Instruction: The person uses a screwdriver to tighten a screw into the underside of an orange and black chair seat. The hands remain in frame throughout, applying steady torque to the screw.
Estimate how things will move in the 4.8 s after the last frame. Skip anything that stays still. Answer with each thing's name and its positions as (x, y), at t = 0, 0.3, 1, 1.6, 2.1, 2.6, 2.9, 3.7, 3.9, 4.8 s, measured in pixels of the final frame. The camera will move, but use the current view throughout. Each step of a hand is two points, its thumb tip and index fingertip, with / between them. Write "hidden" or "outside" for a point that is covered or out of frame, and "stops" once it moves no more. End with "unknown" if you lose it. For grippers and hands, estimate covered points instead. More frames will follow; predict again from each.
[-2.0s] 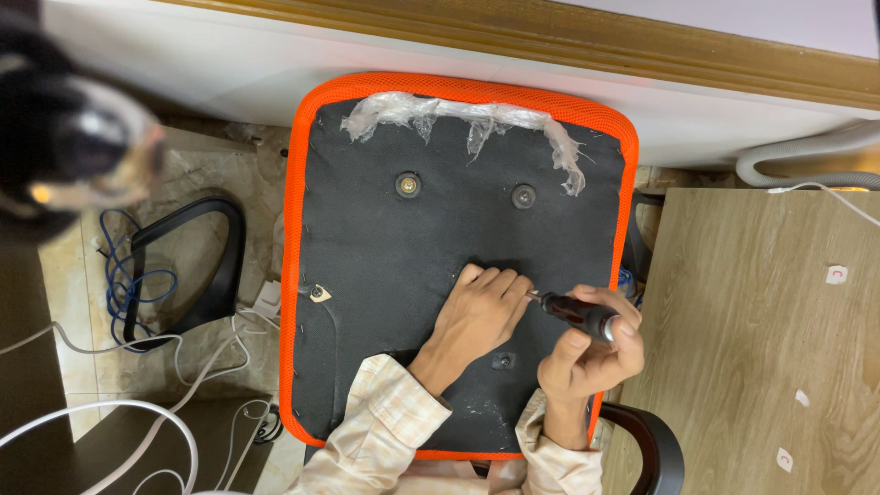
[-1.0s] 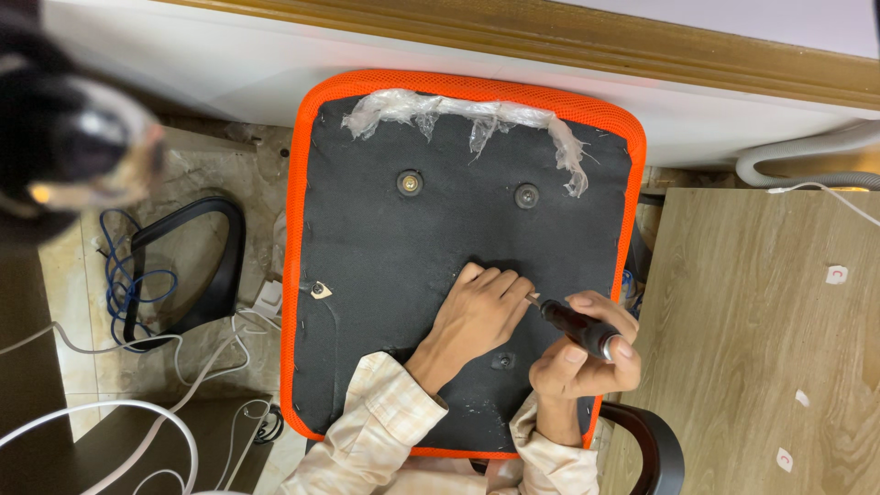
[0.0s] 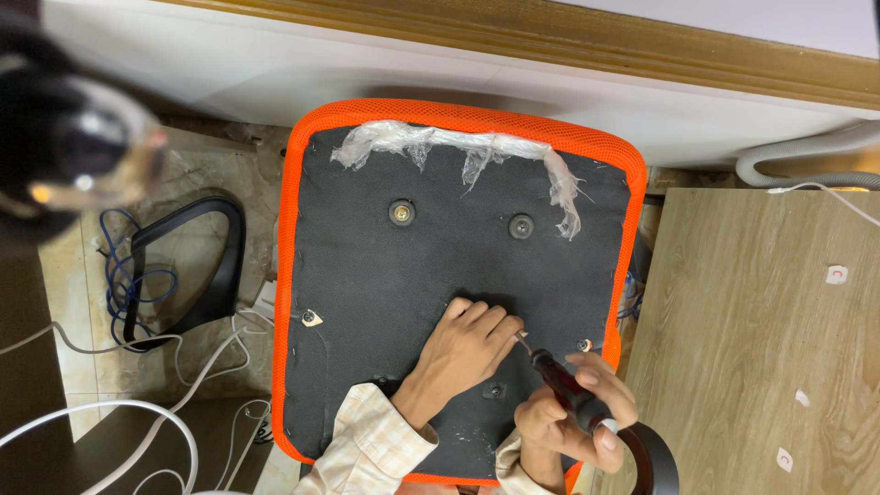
black and red screwdriver: (564, 385) (575, 380) (579, 389) (586, 380) (584, 375) (599, 376) (609, 375) (594, 371) (600, 362) (603, 315)
left hand: (516, 337)/(517, 323) (518, 337)/(517, 321) (517, 340)/(516, 326) (515, 338)/(512, 325) (515, 333)/(511, 324) (527, 331)/(521, 323) (534, 334)/(525, 324) (525, 328)/(520, 319) (529, 322)/(519, 312) (528, 304)/(514, 294)
right hand: (562, 391)/(608, 418) (580, 397)/(624, 409) (574, 402)/(635, 420) (600, 407)/(660, 410) (596, 394)/(654, 404) (603, 392)/(677, 408) (621, 393)/(692, 407) (596, 390)/(663, 403) (615, 385)/(680, 392) (619, 324)/(693, 321)

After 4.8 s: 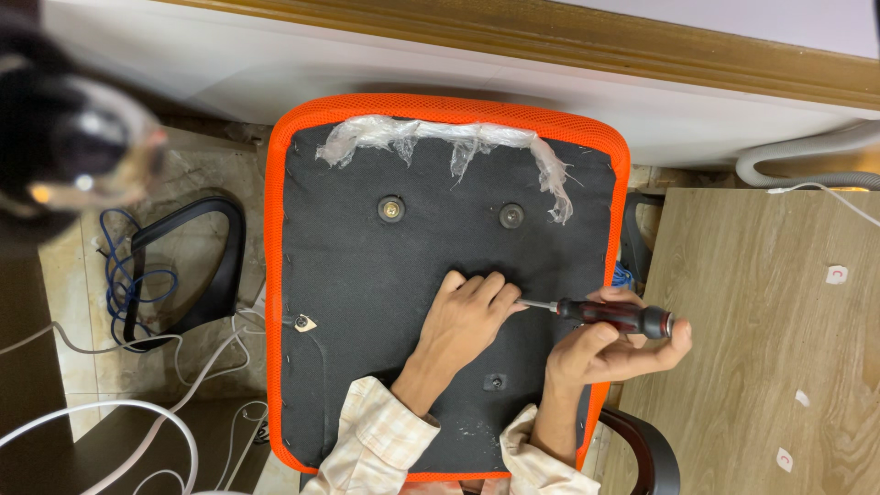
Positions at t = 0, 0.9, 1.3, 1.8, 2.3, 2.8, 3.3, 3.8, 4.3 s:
black and red screwdriver: (598, 315) (585, 327) (581, 332) (589, 327) (586, 321) (577, 310) (565, 289) (559, 299) (563, 303)
left hand: (524, 305)/(509, 295) (517, 303)/(506, 289) (515, 305)/(504, 293) (516, 304)/(506, 293) (515, 301)/(504, 292) (507, 286)/(500, 276) (503, 271)/(495, 262) (497, 274)/(493, 263) (495, 275)/(490, 263)
right hand: (613, 324)/(687, 320) (580, 338)/(655, 341) (579, 347)/(652, 352) (607, 344)/(669, 330) (587, 331)/(665, 332) (575, 325)/(655, 324) (554, 296)/(637, 296) (541, 306)/(628, 314) (567, 322)/(645, 310)

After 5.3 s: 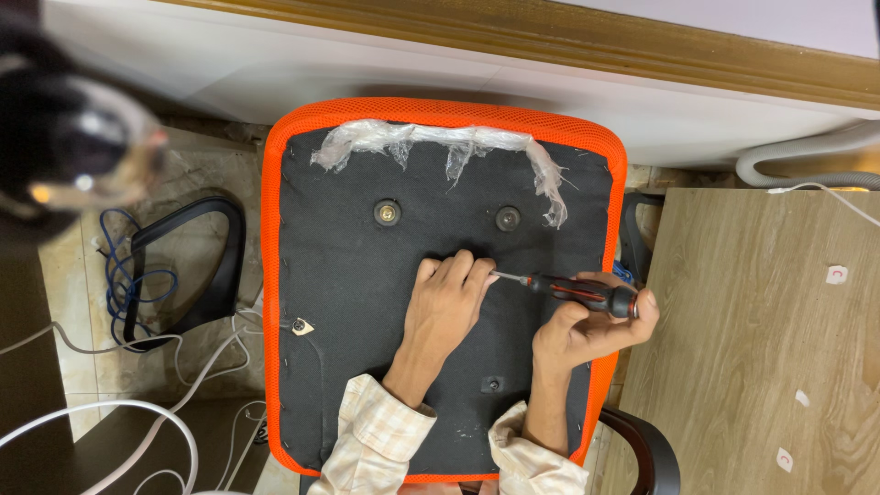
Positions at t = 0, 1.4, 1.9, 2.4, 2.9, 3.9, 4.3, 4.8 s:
black and red screwdriver: (568, 289) (560, 299) (566, 292) (557, 299) (561, 296) (551, 305) (554, 304) (558, 291)
right hand: (579, 301)/(654, 292) (558, 317)/(633, 311) (578, 309)/(647, 294) (556, 313)/(630, 312) (581, 321)/(644, 302) (557, 317)/(623, 319) (561, 320)/(634, 310) (566, 305)/(638, 294)

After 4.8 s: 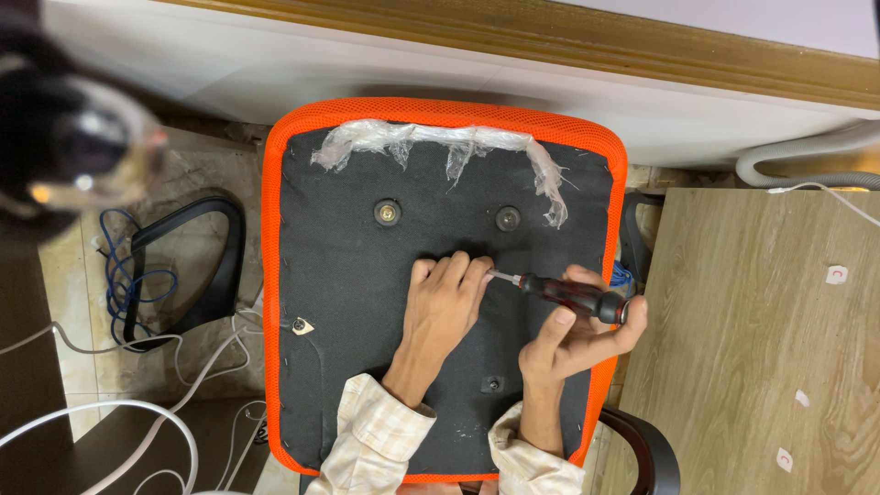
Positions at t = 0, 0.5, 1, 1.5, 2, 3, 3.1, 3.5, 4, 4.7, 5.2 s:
right hand: (568, 307)/(640, 296) (552, 320)/(631, 322) (563, 320)/(638, 305) (561, 312)/(637, 299) (554, 310)/(633, 302) (555, 324)/(634, 311) (549, 311)/(623, 310) (549, 313)/(620, 309) (556, 310)/(633, 299) (556, 326)/(637, 308) (561, 317)/(635, 303)

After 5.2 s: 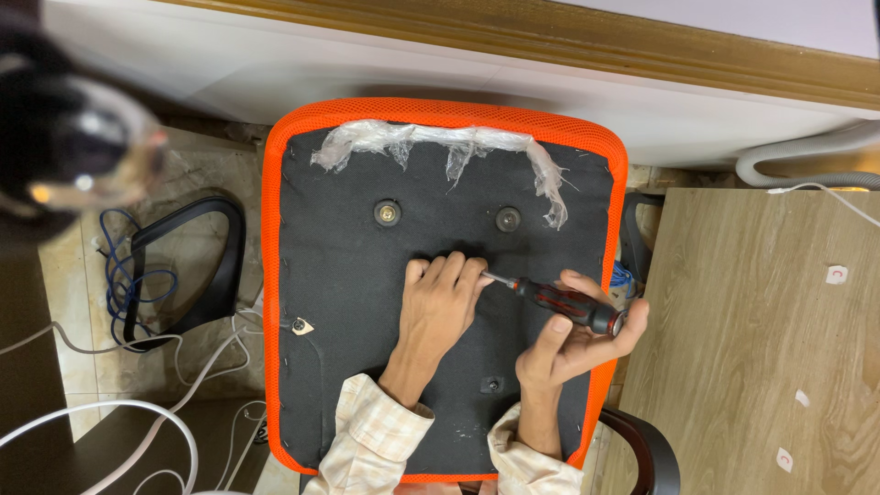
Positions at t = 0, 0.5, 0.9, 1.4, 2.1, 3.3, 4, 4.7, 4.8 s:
right hand: (562, 317)/(635, 303) (550, 315)/(627, 308) (547, 318)/(622, 310) (547, 313)/(626, 295) (553, 327)/(637, 312) (556, 320)/(633, 304) (563, 332)/(633, 305) (548, 323)/(620, 315) (556, 329)/(632, 311)

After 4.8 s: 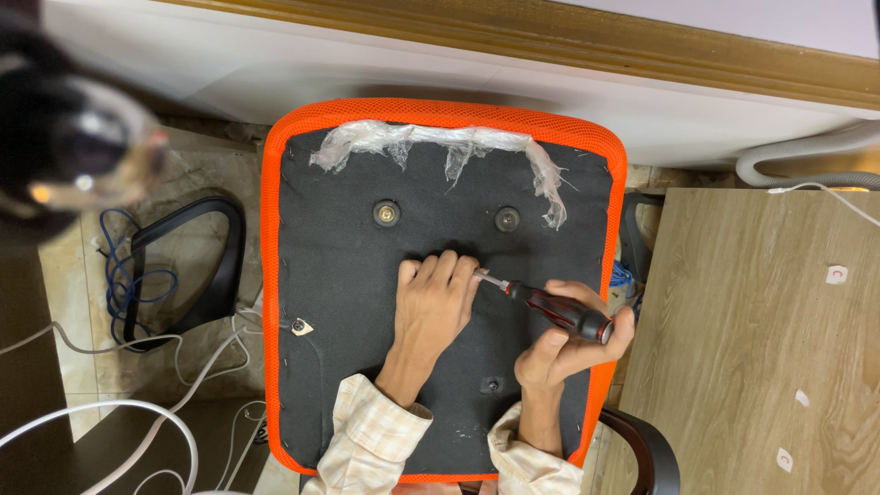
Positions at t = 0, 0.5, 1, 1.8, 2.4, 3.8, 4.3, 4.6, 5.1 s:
right hand: (556, 329)/(631, 311) (545, 325)/(628, 313) (541, 316)/(615, 310) (552, 319)/(629, 301) (533, 325)/(608, 318) (555, 314)/(628, 297) (556, 304)/(625, 286) (555, 317)/(634, 294) (542, 310)/(614, 297)

